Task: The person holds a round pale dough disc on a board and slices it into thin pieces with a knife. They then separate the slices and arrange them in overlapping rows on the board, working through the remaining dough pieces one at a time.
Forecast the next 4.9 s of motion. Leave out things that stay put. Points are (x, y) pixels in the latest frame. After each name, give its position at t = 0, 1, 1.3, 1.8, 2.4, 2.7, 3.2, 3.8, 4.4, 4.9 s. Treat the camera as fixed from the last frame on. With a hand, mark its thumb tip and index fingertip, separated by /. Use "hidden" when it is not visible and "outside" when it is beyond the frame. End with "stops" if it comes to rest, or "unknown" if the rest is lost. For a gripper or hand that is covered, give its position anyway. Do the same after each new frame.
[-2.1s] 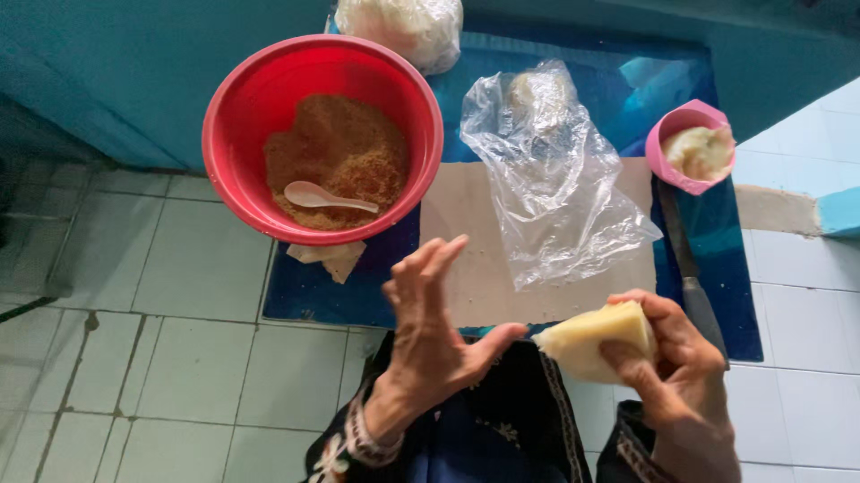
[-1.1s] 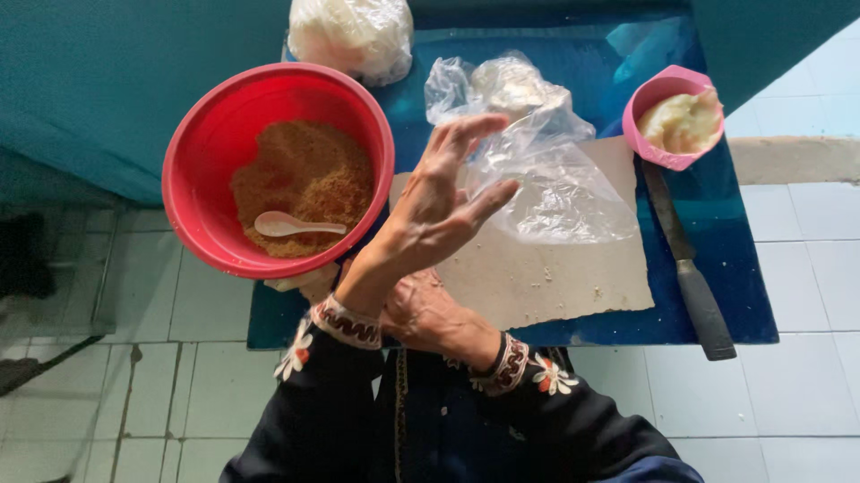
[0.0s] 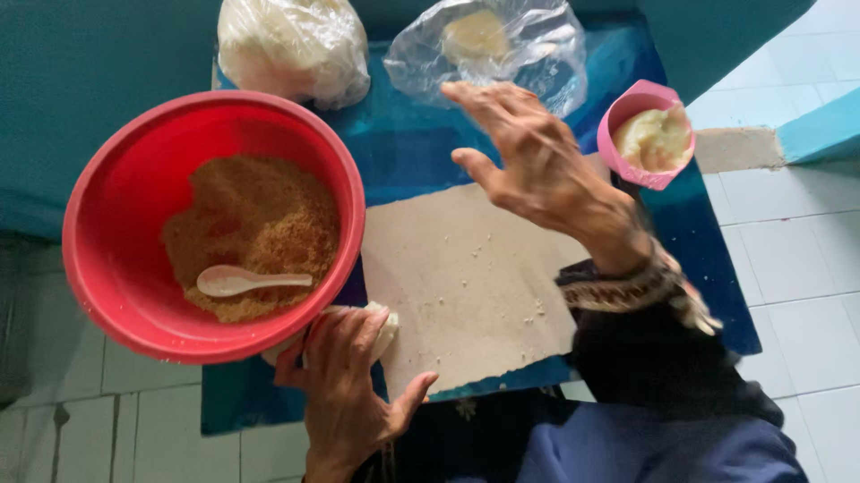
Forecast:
clear plastic bag with a small dough piece: (486, 54) (496, 69) stops
knife with dark handle: hidden (729, 59) (597, 51) (609, 64) stops
small pink cup of paste: (646, 136) (646, 136) (646, 136) (649, 142) (689, 266) stops
thin pale dough slice: hidden hidden hidden hidden hidden hidden hidden (277, 334) (484, 356) (512, 397)
thin pale dough slice: (241, 343) (241, 343) (241, 343) (241, 343) (241, 343) (241, 343) hidden hidden (391, 364) (472, 420)
left hand: (433, 381)/(382, 312) (407, 369)/(350, 308) (405, 391)/(351, 322) (409, 384)/(354, 324) (411, 357)/(356, 302) (401, 338)/(337, 298) (288, 345)/(261, 331) (264, 331)/(243, 328) (395, 364)/(378, 349) (491, 397)/(492, 395)
right hand: (470, 161)/(461, 88) (766, 116)/(764, 76) (616, 65)/(593, 43) (649, 100)/(642, 93) (740, 302)/(722, 296) (791, 330)/(779, 325) outside (419, 396)/(412, 389) (491, 351)/(481, 338) (531, 375)/(514, 369)

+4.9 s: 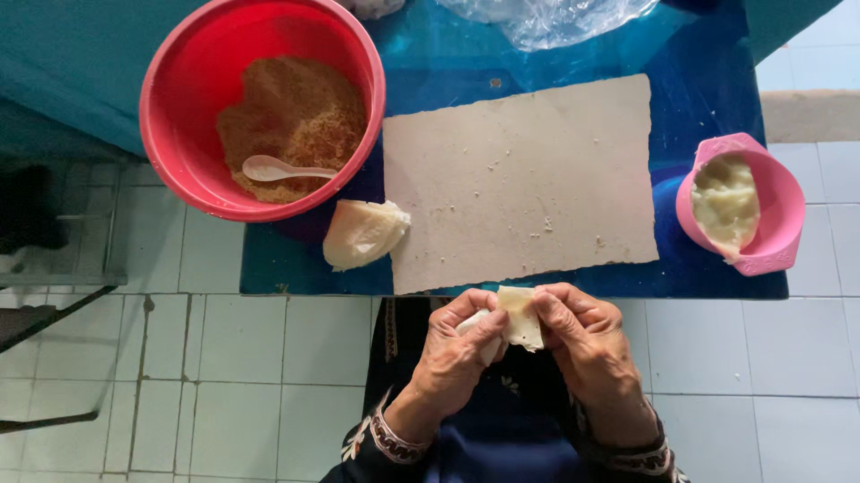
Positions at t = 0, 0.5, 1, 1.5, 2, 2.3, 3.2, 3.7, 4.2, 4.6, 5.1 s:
thin pale dough slice: (520, 317) (524, 329) (528, 330) (519, 327) (527, 328) (526, 327) (538, 351) (536, 334) (520, 111) (499, 164) (507, 166)
thin pale dough slice: (477, 329) (487, 345) (488, 342) (484, 337) (491, 350) (490, 352) (484, 360) (491, 353) (471, 323) (468, 287) hidden
left hand: (499, 314)/(501, 314) (508, 329)/(517, 324) (520, 332)/(516, 329) (527, 335)/(515, 315) (518, 336)/(523, 333) (519, 344)/(526, 333) (515, 361)/(514, 359) (521, 349)/(517, 338) (508, 319)/(498, 297) (497, 277)/(489, 249) (482, 226)/(499, 178)
right hand: (543, 301)/(528, 295) (542, 324)/(538, 316) (540, 330)/(550, 314) (544, 338)/(518, 326) (551, 332)/(541, 327) (548, 333)/(541, 332) (577, 336)/(548, 329) (560, 332)/(541, 332) (529, 131)/(529, 122) (510, 184)/(499, 165) (533, 172)/(510, 147)

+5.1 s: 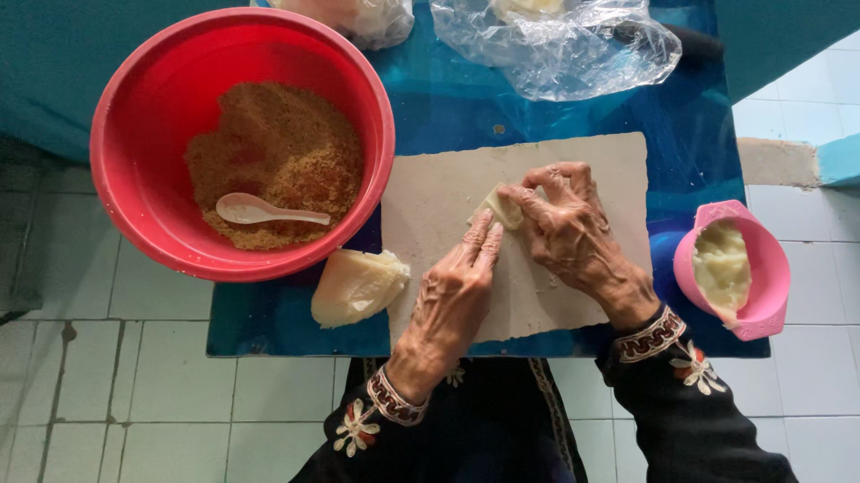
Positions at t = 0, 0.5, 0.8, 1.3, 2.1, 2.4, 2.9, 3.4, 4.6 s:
thin pale dough slice: hidden hidden hidden hidden (523, 311) (537, 308) (521, 304) (507, 197) (493, 168)
thin pale dough slice: hidden hidden hidden (498, 285) (514, 315) (528, 314) (505, 316) (472, 272) (475, 245)
left hand: (473, 269)/(493, 222) (503, 260)/(503, 223) (506, 259)/(504, 222) (499, 265)/(505, 232) (515, 309)/(514, 266) (524, 318)/(528, 292) (508, 301)/(503, 287) (480, 265)/(464, 256) (476, 253)/(461, 236)
right hand: (526, 216)/(506, 191) (600, 263)/(580, 226) (756, 333)/(745, 301) (534, 303)/(538, 262) (547, 301)/(545, 287) (561, 293)/(556, 264) (536, 307)/(532, 277) (510, 191)/(509, 182) (497, 258)/(491, 244)

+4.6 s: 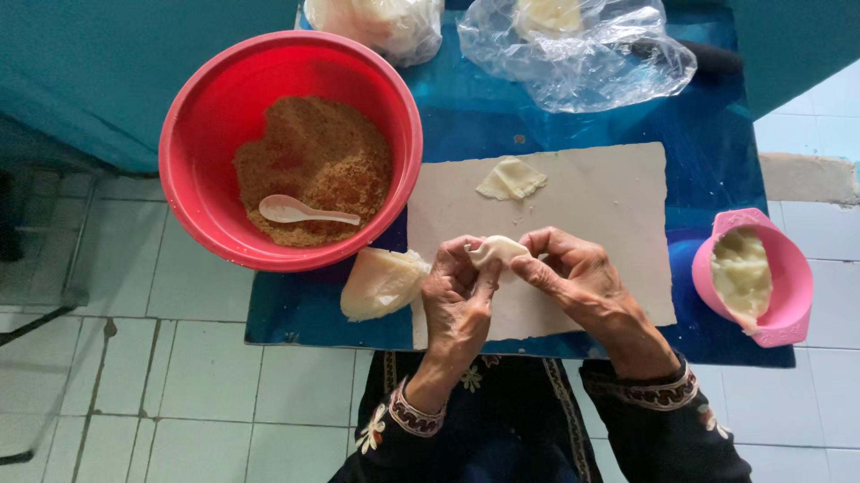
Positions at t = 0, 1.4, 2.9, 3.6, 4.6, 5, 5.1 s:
thin pale dough slice: (497, 251) (511, 192) stops
thin pale dough slice: hidden hidden hidden hidden (427, 283) (386, 293) (370, 301)
left hand: (498, 259)/(484, 243) (498, 197)/(492, 174) (396, 305)/(354, 266) (386, 306)/(357, 269) (420, 293)/(440, 282) (374, 301)/(394, 283) (358, 305)/(378, 287)
right hand: (518, 264)/(512, 251) (525, 185)/(531, 176) (401, 295)/(383, 278) (395, 296)/(387, 275) (466, 297)/(468, 250) (481, 276)/(474, 246) (468, 292)/(467, 256)

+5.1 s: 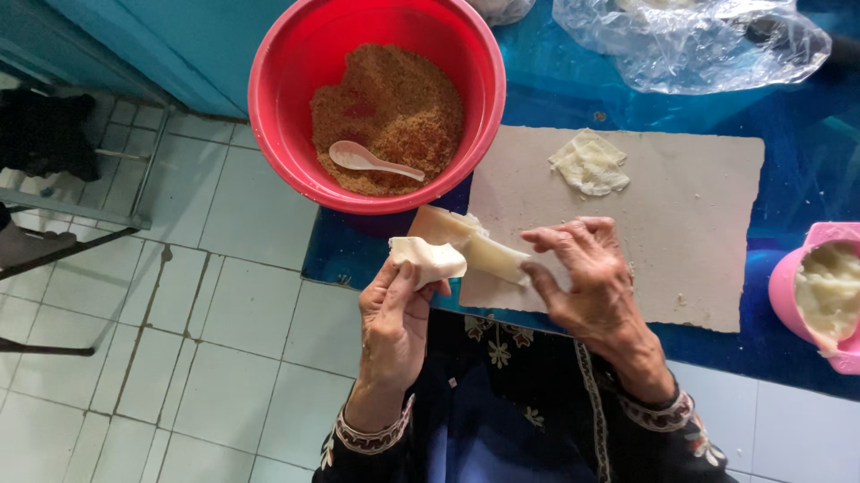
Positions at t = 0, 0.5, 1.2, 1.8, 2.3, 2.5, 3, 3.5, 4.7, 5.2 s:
thin pale dough slice: (427, 260) (506, 293) (602, 230) (587, 184) (591, 177) stops
thin pale dough slice: (499, 259) (499, 259) (499, 259) (499, 259) (499, 259) (478, 251) (538, 294) (565, 316) (597, 338) (590, 328)
left hand: (413, 264)/(433, 249) (484, 295)/(498, 291) (502, 269)/(485, 240) (507, 275)/(484, 242) (481, 272)/(472, 236) (470, 275)/(459, 228) (533, 307)/(507, 266) (538, 315)/(521, 262) (564, 331)/(533, 266) (565, 334)/(574, 313)
right hand: (522, 269)/(527, 232) (560, 301)/(514, 290) (620, 221)/(624, 212) (604, 167)/(611, 169) (552, 246)/(556, 228) (505, 276)/(506, 256) (568, 290)/(543, 293) (599, 312)/(580, 298) (646, 336)/(633, 327) (606, 344)/(608, 307)

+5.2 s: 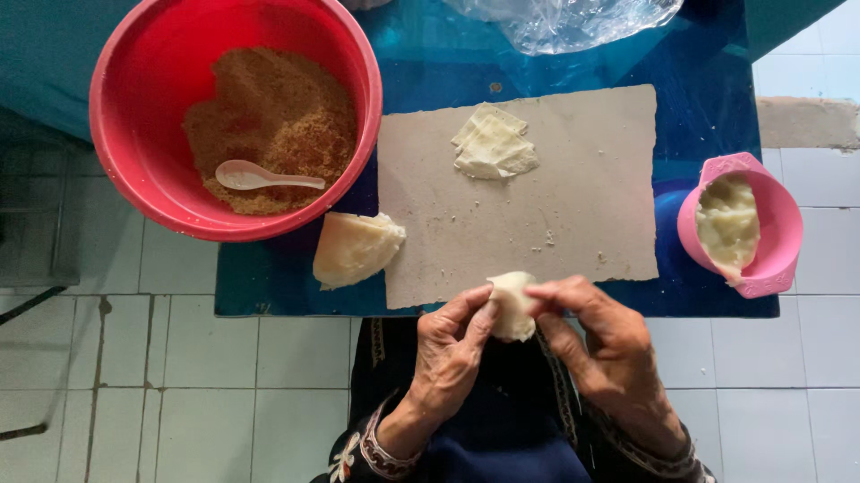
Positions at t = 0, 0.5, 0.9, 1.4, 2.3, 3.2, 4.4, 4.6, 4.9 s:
thin pale dough slice: (512, 305) (510, 204) (496, 162) (492, 149) (495, 155) stops
thin pale dough slice: hidden hidden hidden hidden hidden (420, 247) (464, 271) (466, 282) (473, 280)
left hand: (502, 310)/(509, 287) (484, 214)/(489, 191) (479, 167)/(467, 146) (481, 160)/(467, 138) (371, 271)/(322, 229) (433, 279)/(437, 251) (476, 302)/(461, 278) (464, 286)/(460, 273) (474, 288)/(468, 274)
right hand: (537, 313)/(533, 276) (536, 192)/(529, 195) (518, 145)/(527, 148) (516, 138)/(530, 147) (376, 259)/(354, 243) (441, 278)/(433, 261) (481, 287)/(485, 277) (486, 287)/(484, 280) (488, 296)/(491, 287)

